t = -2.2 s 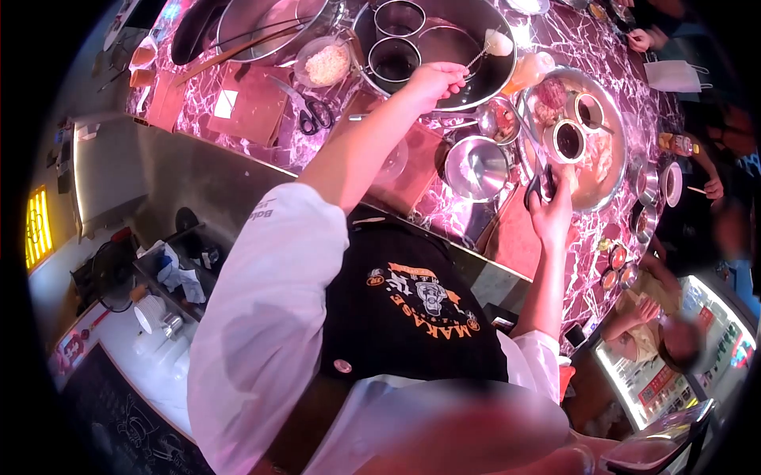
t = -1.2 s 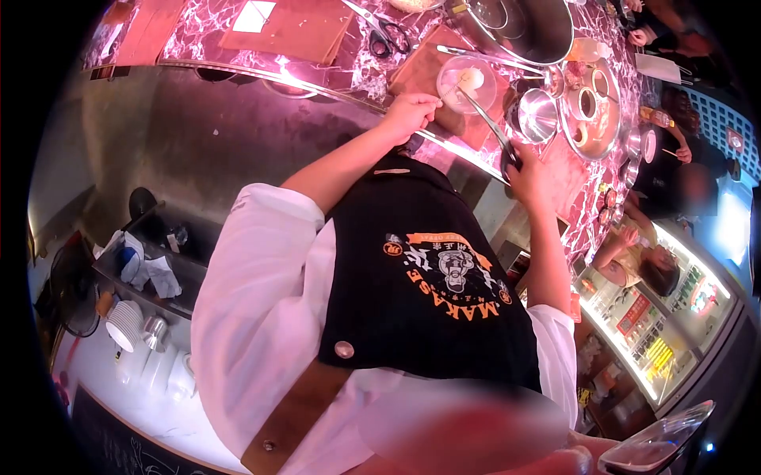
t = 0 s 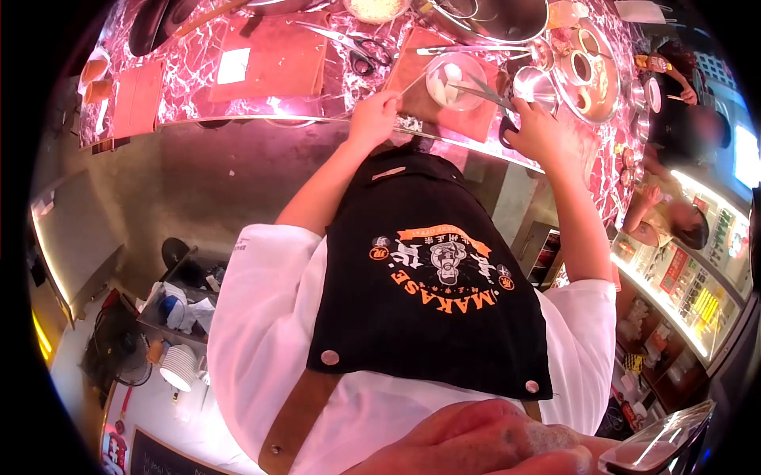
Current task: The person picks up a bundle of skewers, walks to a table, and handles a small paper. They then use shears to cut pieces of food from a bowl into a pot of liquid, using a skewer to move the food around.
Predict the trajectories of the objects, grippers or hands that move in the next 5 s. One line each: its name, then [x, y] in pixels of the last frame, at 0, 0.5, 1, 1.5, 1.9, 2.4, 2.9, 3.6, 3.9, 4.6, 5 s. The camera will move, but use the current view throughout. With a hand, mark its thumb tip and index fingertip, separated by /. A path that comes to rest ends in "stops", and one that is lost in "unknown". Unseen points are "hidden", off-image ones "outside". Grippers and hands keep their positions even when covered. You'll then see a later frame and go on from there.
long black-handled shears: [490, 100] [550, 25] hidden hidden hidden outside outside outside [523, 12] [513, 122] [503, 124]
thin metal skewer fork: [415, 82] [377, 43] [508, 33] [489, 22] [467, 11] hidden hidden hidden hidden [440, 88] [426, 96]
wide mesh skimmer with wooden handle: outside outside outside [491, 12] [484, 12] stops
white radish chunk: hidden hidden hidden hidden hidden hidden hidden outside outside [458, 71] [445, 76]
left hand: [394, 99]/[397, 95] [377, 54]/[380, 46] [495, 32]/[485, 22] [488, 31]/[485, 26] [482, 36]/[476, 22] outside outside outside unknown
right hand: [512, 132]/[516, 104] [566, 57]/[567, 43] outside outside outside outside outside [524, 4]/outside unknown

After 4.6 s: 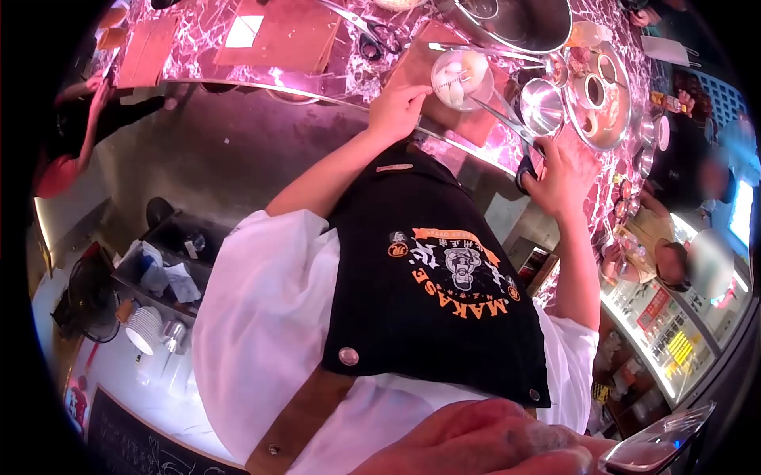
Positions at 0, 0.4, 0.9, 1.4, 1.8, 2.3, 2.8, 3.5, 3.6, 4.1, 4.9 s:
long black-handled shears: [514, 128] [505, 129] [491, 113] [493, 113] [515, 132] [504, 112] [562, 151] [568, 136] [568, 135] [575, 138] [579, 142]
thin metal skewer fork: [445, 83] [429, 88] [429, 94] [433, 94] [435, 89] [451, 88] [527, 118] [533, 120] [540, 119] hidden hidden
deep strainer basket with wooden handle: [478, 5] [478, 5] [478, 5] [478, 5] [478, 5] [478, 5] [478, 5] [478, 5] [478, 5] outside outside
wide mesh skimmer with wooden handle: [505, 17] [505, 17] [505, 17] [505, 17] [505, 17] [505, 17] [505, 17] [505, 17] [505, 17] [505, 17] [514, 1]
left hand: [424, 96]/[429, 89] [409, 99]/[415, 94] [412, 101]/[417, 98] [418, 101]/[422, 96] [416, 98]/[421, 93] [430, 101]/[435, 99] [515, 122]/[516, 121] [524, 129]/[520, 125] [525, 126]/[522, 122] outside outside
right hand: [528, 168]/[539, 135] [523, 166]/[529, 136] [511, 153]/[516, 122] [510, 151]/[520, 122] [531, 167]/[536, 142] [513, 151]/[528, 122] [572, 182]/[578, 163] [585, 164]/[586, 149] [588, 163]/[586, 149] [571, 165]/[584, 152] [565, 9]/[563, 10]

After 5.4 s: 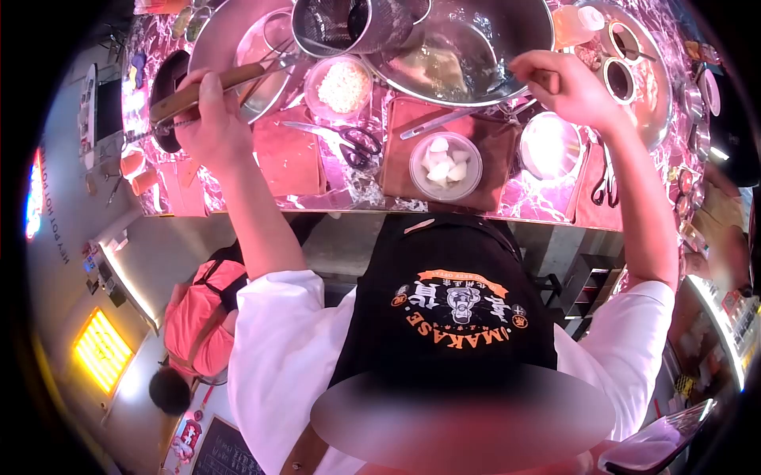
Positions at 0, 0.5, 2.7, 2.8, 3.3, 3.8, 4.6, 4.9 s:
long black-handled shears: [606, 176] [606, 176] [606, 176] [606, 175] [605, 160] [619, 196] [541, 232] [544, 238]
thin metal skewer fork: hidden hidden hidden hidden [415, 164] [407, 177] [327, 194] [327, 183]
deep strainer basket with wooden handle: [333, 24] [348, 20] hidden hidden hidden [398, 4] stops
deep strainer basket with wooden handle: [401, 12] [413, 5] hidden hidden hidden outside stops
wide mesh skimmer with wooden handle: [466, 57] [454, 27] [468, 33] stops
left hand: [207, 74]/[208, 72] [226, 65]/[223, 64] [335, 57]/[337, 45] [340, 112]/[337, 108] [425, 195]/[427, 201] [401, 192]/[402, 194] [315, 205]/[323, 199] [319, 203]/[326, 191]
right hand: [536, 82]/[521, 65] [509, 46]/[494, 31] [591, 172]/[596, 160] [604, 184]/[612, 176] [600, 193]/[613, 185] [613, 197]/[616, 187] [533, 238]/[535, 232] [535, 244]/[538, 239]

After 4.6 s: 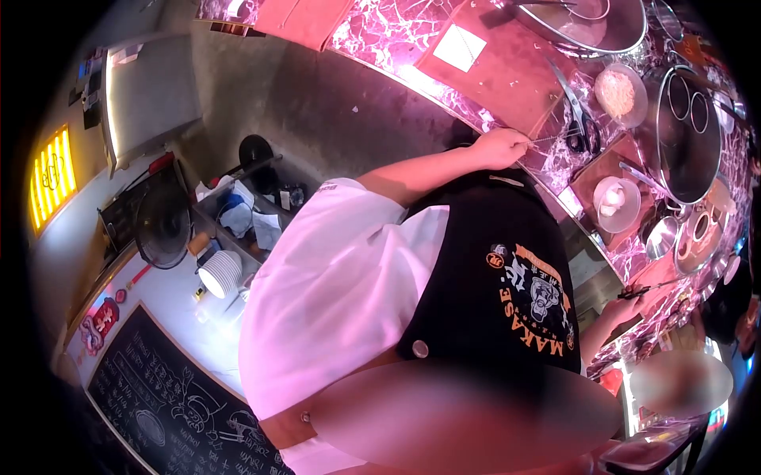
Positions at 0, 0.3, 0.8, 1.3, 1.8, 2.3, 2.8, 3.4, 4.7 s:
long black-handled shears: [646, 289] [637, 291] [657, 296] [673, 300] [720, 261] [723, 265] [725, 245] [726, 266] [713, 273]
thin metal skewer fork: [547, 151] [571, 149] [626, 188] [664, 223] [687, 250] [705, 245] [712, 238] [722, 225] [709, 237]
left hand: [528, 150]/[528, 148] [546, 155]/[554, 150] [581, 187]/[588, 182] [653, 229]/[659, 223] [681, 258]/[685, 251] [701, 251]/[704, 244] [707, 242]/[709, 238] [716, 228]/[717, 223] [709, 233]/[707, 231]
right hand: [637, 289]/[639, 286] [628, 292]/[631, 289] [617, 311]/[623, 308] [663, 305]/[668, 304] [714, 269]/[718, 266] [716, 278]/[720, 271] [723, 252]/[726, 242] [721, 274]/[725, 268] [705, 289]/[710, 281]

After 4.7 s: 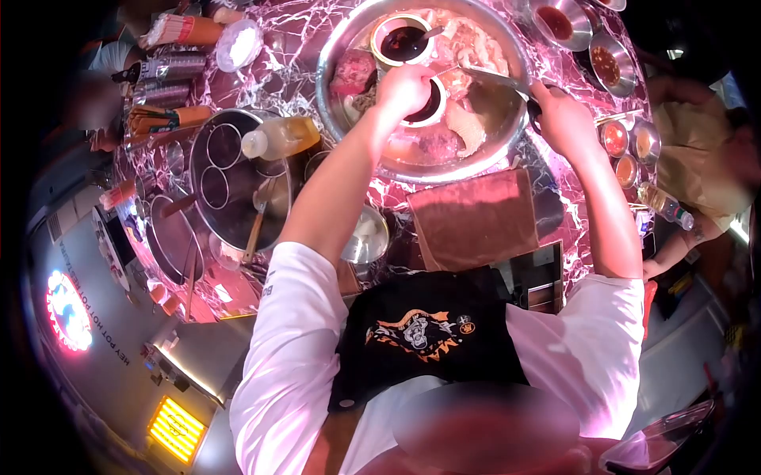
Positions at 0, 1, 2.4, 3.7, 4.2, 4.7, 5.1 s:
long black-handled shears: [508, 83] [295, 302] [485, 38] [498, 76] [532, 84] [472, 33] [455, 24]
thin metal skewer fork: [442, 71] [278, 307] [346, 114] hidden hidden hidden hidden
left hand: [424, 79]/[430, 75] [280, 321]/[283, 312] [327, 132]/[331, 120] [346, 44]/[352, 41] [353, 40]/[360, 36] [346, 32]/[345, 31] [355, 39]/[355, 39]
right hand: [549, 110]/[539, 89] [325, 310]/[302, 301] [495, 64]/[508, 49] [505, 84]/[501, 82] [542, 111]/[545, 91] [485, 38]/[483, 26] [467, 32]/[460, 17]

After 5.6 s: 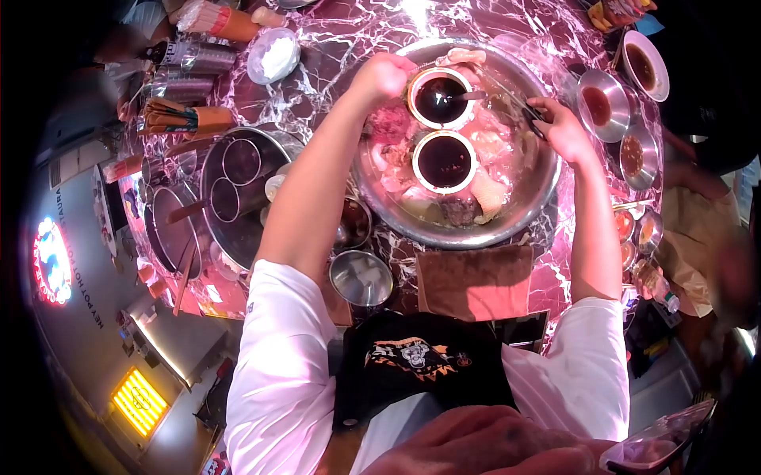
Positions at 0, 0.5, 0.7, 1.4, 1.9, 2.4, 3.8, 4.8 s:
long black-handled shears: [523, 104] [564, 139] [552, 138] [555, 147] [511, 121] [537, 162] [355, 351] [315, 308]
thin metal skewer fork: [424, 67] [403, 68] [401, 65] [443, 140] [467, 191] [359, 280] hidden hidden
pale strip of offal: [461, 57] [436, 64] [447, 65] [447, 67] [447, 67] [447, 67] hidden hidden
steel basin of sliced offal: hidden hidden hidden hidden hidden hidden [292, 287] [301, 303]
left hand: [409, 72]/[417, 72] [388, 80]/[382, 72] [379, 73]/[382, 66] [453, 165]/[456, 160] [441, 205]/[446, 195] [345, 302]/[349, 290] [304, 289]/[305, 288] [296, 331]/[297, 326]
right hand: [532, 121]/[530, 103] [578, 168]/[589, 142] [571, 171]/[579, 149] [577, 180]/[581, 155] [515, 134]/[522, 115] [535, 176]/[553, 150] [357, 368]/[360, 353] [320, 314]/[316, 303]

